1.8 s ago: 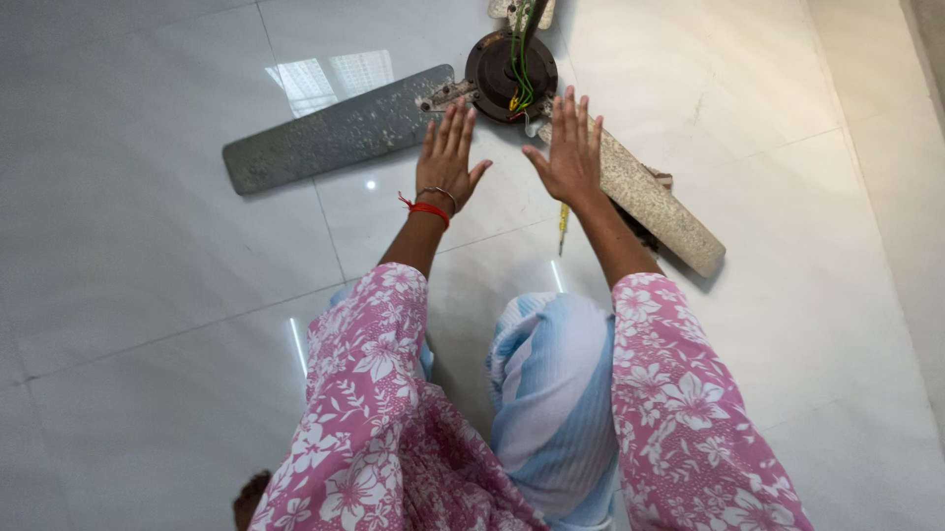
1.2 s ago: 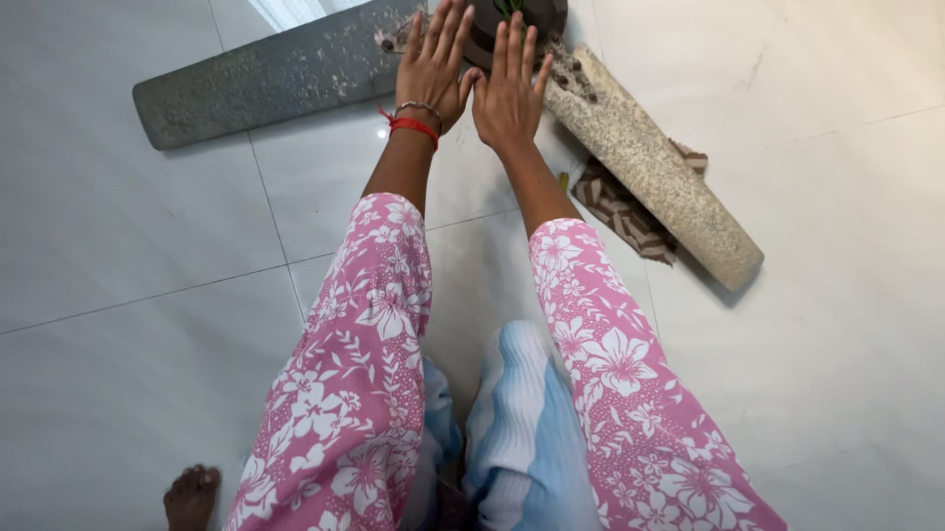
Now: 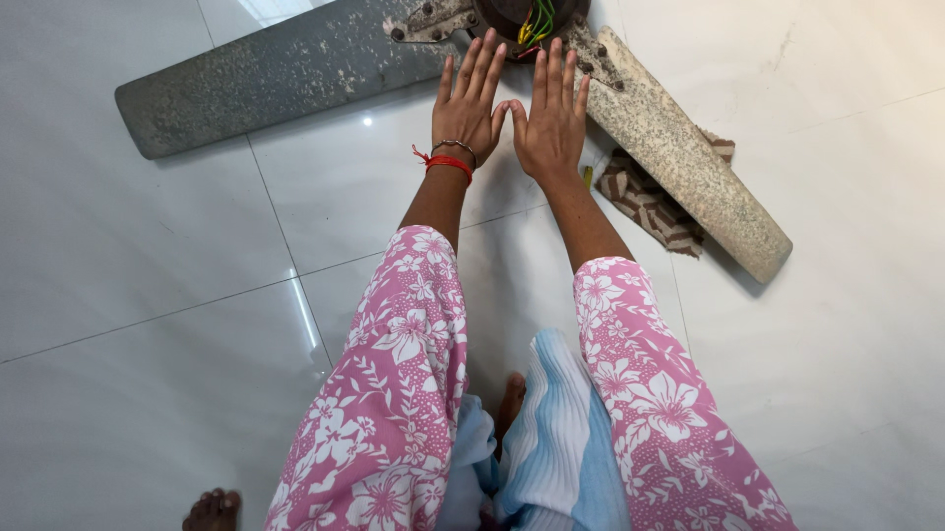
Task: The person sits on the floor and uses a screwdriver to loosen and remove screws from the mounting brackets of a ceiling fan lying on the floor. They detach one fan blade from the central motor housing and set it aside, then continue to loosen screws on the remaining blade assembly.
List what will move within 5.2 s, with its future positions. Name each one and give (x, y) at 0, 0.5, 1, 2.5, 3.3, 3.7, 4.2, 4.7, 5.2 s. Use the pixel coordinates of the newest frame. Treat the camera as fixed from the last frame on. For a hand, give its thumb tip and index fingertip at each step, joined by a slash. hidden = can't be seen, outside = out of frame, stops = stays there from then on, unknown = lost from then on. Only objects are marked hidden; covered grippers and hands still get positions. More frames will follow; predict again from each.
yellow-handled screwdriver: (588, 178) (588, 178) (588, 178) (588, 178) (588, 178) (588, 178) (603, 174) (620, 169) outside
three-blade ceiling fan: (533, 10) (533, 10) (561, 8) outside outside outside stops
left hand: (513, 100)/(502, 45) (514, 101)/(503, 44) (491, 121)/(476, 24) (456, 37)/outside (466, 28)/outside (489, 72)/(495, 18) (608, 212)/(644, 180) (606, 170)/(610, 166) outside
right hand: (512, 99)/(546, 51) (514, 110)/(542, 63) (510, 62)/(515, 44) (487, 2)/(499, 2) outside (504, 58)/(504, 18) (611, 189)/(672, 177) (608, 168)/(612, 165) outside

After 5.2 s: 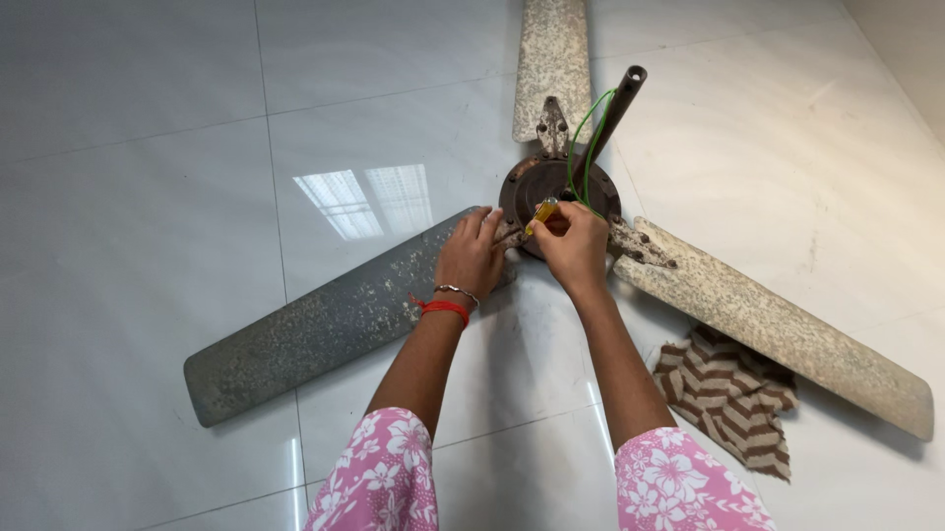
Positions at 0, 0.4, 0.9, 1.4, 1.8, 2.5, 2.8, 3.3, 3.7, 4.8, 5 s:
yellow-handled screwdriver: (537, 220) (528, 210) (529, 199) (514, 192) (512, 212) (511, 219) (511, 212) (519, 202) (523, 211) (513, 213) (512, 211)
left hand: (501, 247)/(499, 214) (506, 286)/(500, 217) (495, 267)/(505, 215) (488, 260)/(498, 213) (486, 265)/(498, 207) (483, 262)/(501, 205) (481, 256)/(501, 202) stops
right hand: (535, 226)/(541, 219) (534, 215)/(534, 200) (537, 208)/(537, 190) (514, 197)/(528, 184) (520, 185)/(529, 186) (510, 185)/(524, 180) (513, 195)/(524, 175) (519, 179)/(542, 180) (533, 202)/(535, 191) (512, 187)/(535, 188) (520, 200)/(534, 185)

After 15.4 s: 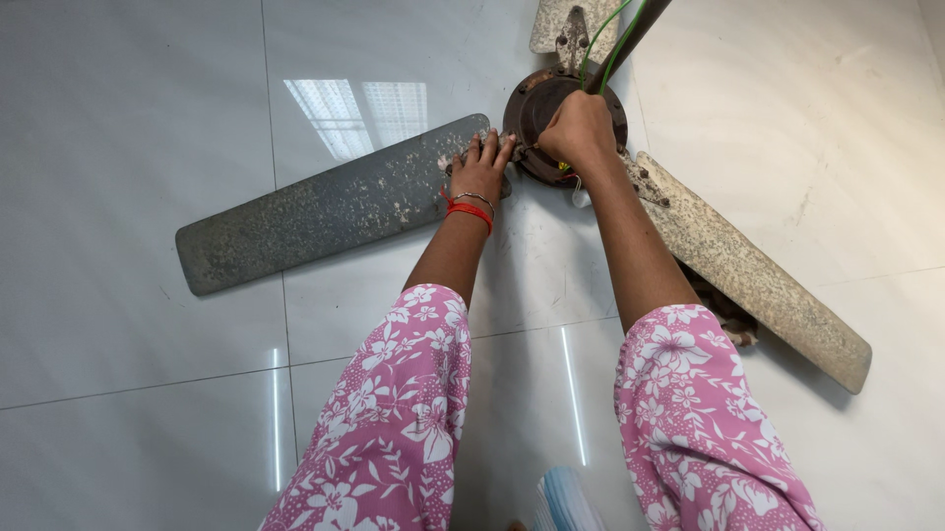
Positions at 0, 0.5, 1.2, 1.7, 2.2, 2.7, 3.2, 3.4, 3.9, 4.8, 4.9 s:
yellow-handled screwdriver: (537, 145) (529, 143) (535, 143) (537, 146) (538, 150) (525, 224) (524, 237) stops
left hand: (488, 185)/(513, 133) (488, 180)/(515, 131) (485, 179)/(520, 136) (482, 185)/(518, 137) (487, 182)/(523, 136) (485, 186)/(519, 141) (496, 198)/(520, 139) stops
right hand: (555, 135)/(556, 137) (536, 131)/(551, 121) (545, 121)/(560, 112) (526, 132)/(540, 125) (545, 152)/(556, 154) (522, 224)/(529, 218) (529, 156)/(536, 148) (532, 153)/(535, 142) (522, 145)/(533, 149) (528, 154)/(535, 149) (531, 154)/(533, 148)

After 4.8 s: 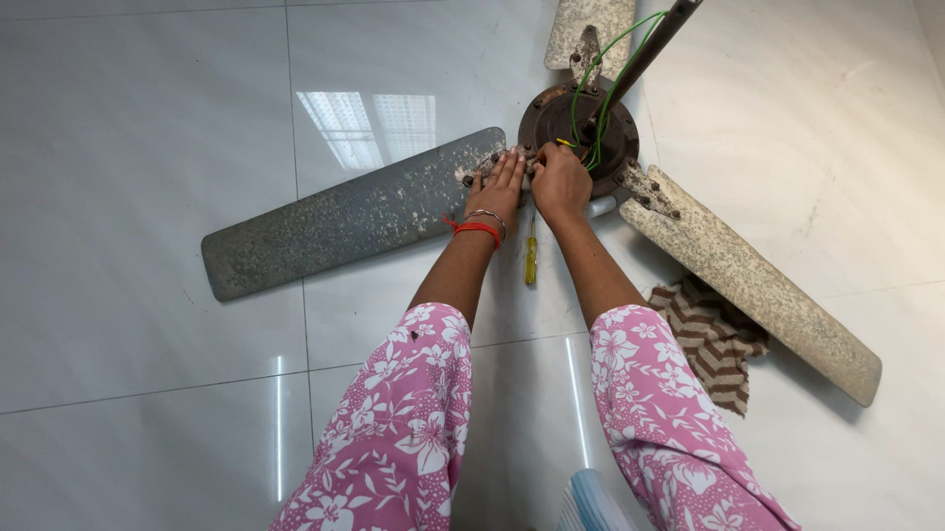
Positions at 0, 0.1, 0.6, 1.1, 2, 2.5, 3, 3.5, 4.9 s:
small dark screw: (536, 167) (537, 166) (534, 165) (534, 165) (537, 164) (534, 165) (536, 165) (536, 176) (542, 261)
left hand: (499, 212)/(523, 154) (500, 211)/(523, 154) (500, 201)/(528, 153) (494, 206)/(530, 153) (498, 220)/(530, 155) (497, 219)/(528, 156) (495, 216)/(528, 154) (527, 179)/(533, 168) (514, 207)/(518, 202)
right hand: (536, 165)/(543, 160) (538, 165)/(540, 159) (536, 164)/(539, 157) (536, 166)/(536, 154) (541, 160)/(542, 155) (532, 159)/(543, 161) (539, 154)/(548, 155) (535, 179)/(541, 178) (541, 209)/(548, 208)

